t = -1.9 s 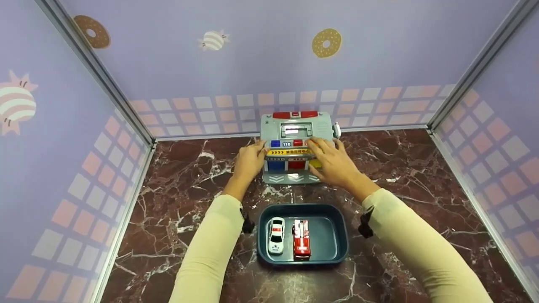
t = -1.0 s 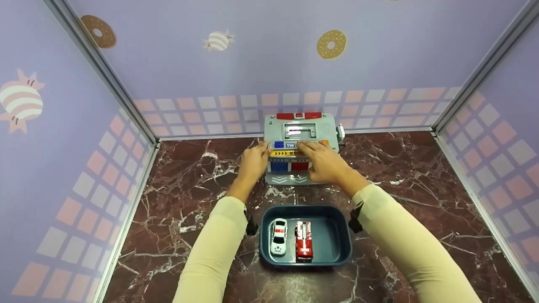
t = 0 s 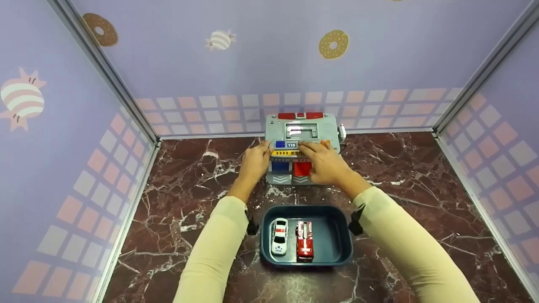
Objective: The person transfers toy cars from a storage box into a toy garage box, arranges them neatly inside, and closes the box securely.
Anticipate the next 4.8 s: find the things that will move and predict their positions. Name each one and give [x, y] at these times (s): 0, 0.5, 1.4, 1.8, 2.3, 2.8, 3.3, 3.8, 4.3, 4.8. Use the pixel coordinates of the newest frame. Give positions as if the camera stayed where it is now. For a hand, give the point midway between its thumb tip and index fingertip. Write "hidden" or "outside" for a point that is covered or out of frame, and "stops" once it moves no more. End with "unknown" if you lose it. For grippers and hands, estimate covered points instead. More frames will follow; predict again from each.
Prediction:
red toy fire truck: [304, 240] [304, 240] [304, 240] [304, 240] [304, 240] [304, 240] [304, 241] [304, 240] [306, 234] [308, 228]
right hand: [302, 154] [296, 162] [299, 187] [298, 204] [296, 221] [296, 239] [296, 241] [296, 242] [297, 236] [301, 228]

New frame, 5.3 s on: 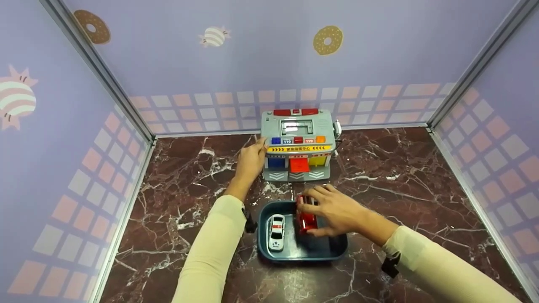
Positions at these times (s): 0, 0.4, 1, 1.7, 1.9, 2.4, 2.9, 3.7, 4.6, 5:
red toy fire truck: [307, 215] [309, 207] [313, 194] [321, 184] [323, 181] [321, 182] [311, 186] [302, 186] stops
right hand: [299, 217] [303, 209] [307, 194] [316, 182] [318, 179] [317, 181] [308, 181] [302, 181] [295, 182] [294, 183]

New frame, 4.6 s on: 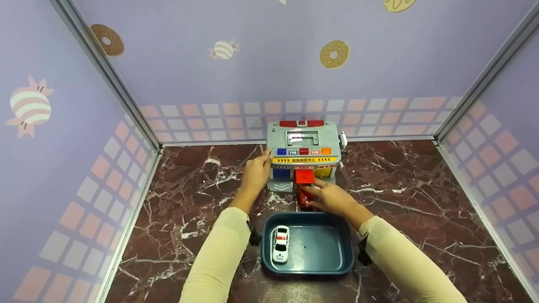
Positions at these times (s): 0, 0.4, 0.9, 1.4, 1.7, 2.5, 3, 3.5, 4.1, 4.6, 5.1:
red toy fire truck: [306, 197] [304, 197] [304, 195] [303, 193] [303, 192] [301, 191] [301, 191] [301, 189] [302, 187] [303, 187] hidden

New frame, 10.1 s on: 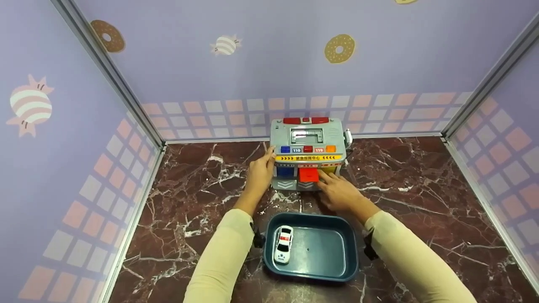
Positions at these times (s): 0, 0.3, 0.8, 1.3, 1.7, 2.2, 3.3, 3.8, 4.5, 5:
right hand: [313, 185] [316, 184] [316, 180] [311, 170] [303, 163] [300, 164] [300, 160] [299, 159] [301, 156] [299, 161]

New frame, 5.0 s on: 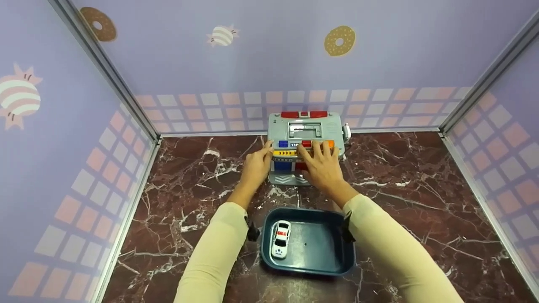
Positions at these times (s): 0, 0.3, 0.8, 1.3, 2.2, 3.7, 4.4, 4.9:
right hand: [297, 156] [297, 153] [287, 159] [284, 161] [291, 167] [278, 207] [275, 237] [274, 242]

